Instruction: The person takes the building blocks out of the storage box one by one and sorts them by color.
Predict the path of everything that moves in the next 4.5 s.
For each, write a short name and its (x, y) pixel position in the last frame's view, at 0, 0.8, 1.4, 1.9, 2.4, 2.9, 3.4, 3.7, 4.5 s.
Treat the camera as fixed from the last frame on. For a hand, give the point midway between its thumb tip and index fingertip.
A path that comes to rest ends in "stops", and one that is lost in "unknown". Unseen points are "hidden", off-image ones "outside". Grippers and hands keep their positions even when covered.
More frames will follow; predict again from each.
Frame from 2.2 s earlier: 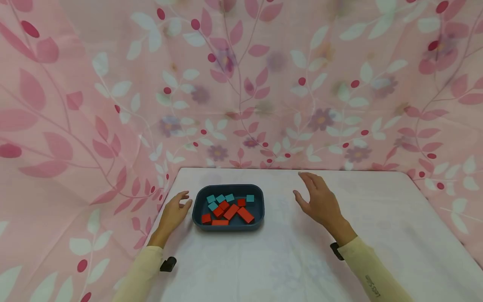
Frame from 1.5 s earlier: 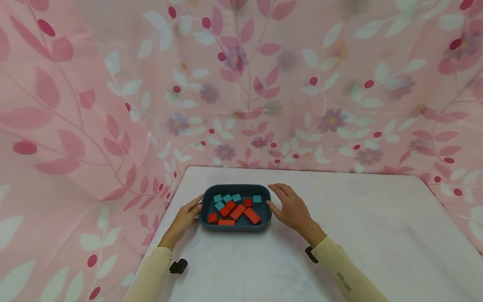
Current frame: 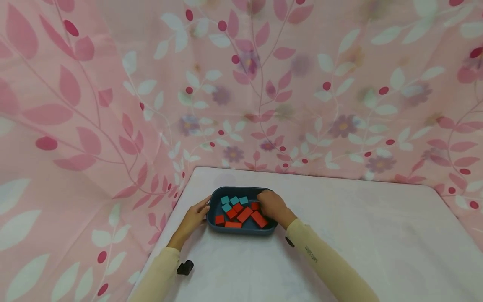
teal cube block: hidden (285, 188) (294, 203) (294, 207) stops
right hand: (258, 205) (281, 189) (292, 202) (291, 206) (288, 201) (256, 193) (240, 200) stops

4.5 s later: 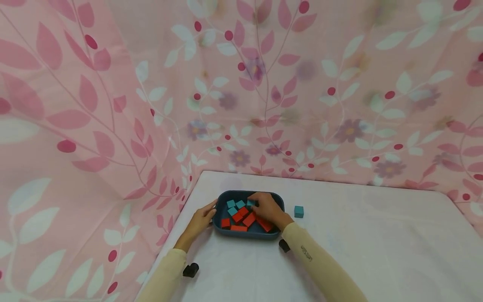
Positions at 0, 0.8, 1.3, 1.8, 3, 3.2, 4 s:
teal cube block: (251, 204) (284, 191) (303, 199) (308, 210) (306, 214) stops
right hand: (248, 204) (281, 192) (300, 199) (306, 208) (291, 199) (279, 196) (243, 200)

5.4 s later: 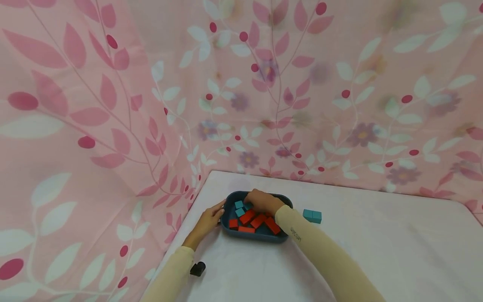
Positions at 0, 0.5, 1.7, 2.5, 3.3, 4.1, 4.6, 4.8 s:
teal cube block: (248, 206) (249, 205) (297, 196) (326, 207) (327, 219) stops
right hand: (246, 208) (246, 209) (293, 197) (324, 208) (326, 218) (324, 217) (322, 215) (315, 208)

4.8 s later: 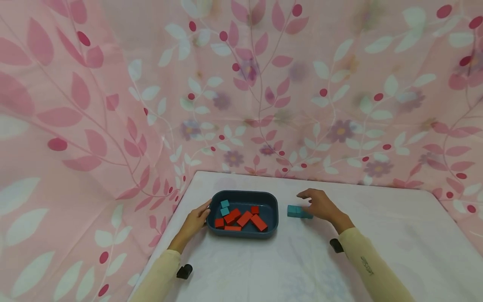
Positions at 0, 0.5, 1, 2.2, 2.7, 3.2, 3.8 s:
teal cube block: (225, 204) (225, 204) (225, 204) (225, 205) (229, 204) (239, 199) (276, 189)
right hand: (298, 203) (262, 186) (231, 193) (223, 209) (226, 209) (235, 204) (270, 192)

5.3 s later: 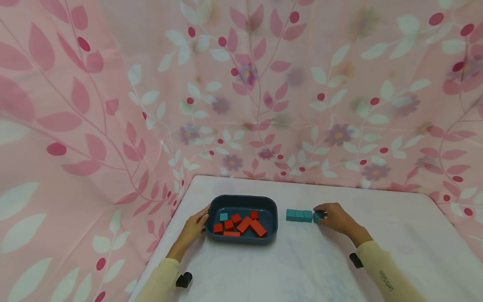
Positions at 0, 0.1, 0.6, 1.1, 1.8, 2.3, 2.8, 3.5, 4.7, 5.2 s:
right hand: (315, 217) (315, 217) (315, 216) (313, 217) (279, 200) (241, 204) (224, 211) (220, 219) (218, 216) (223, 211)

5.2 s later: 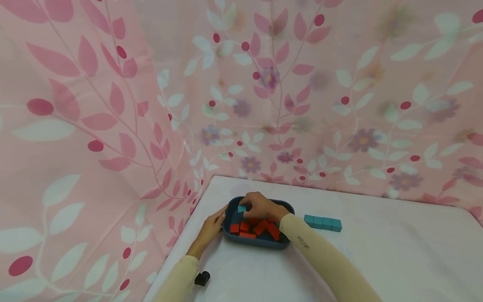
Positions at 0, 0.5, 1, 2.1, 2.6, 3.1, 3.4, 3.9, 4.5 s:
teal cube block: (241, 209) (261, 202) (302, 196) (350, 224) (347, 228) stops
right hand: (240, 212) (260, 202) (301, 197) (351, 223) (348, 227) (347, 226) (346, 225) (320, 212) (278, 221)

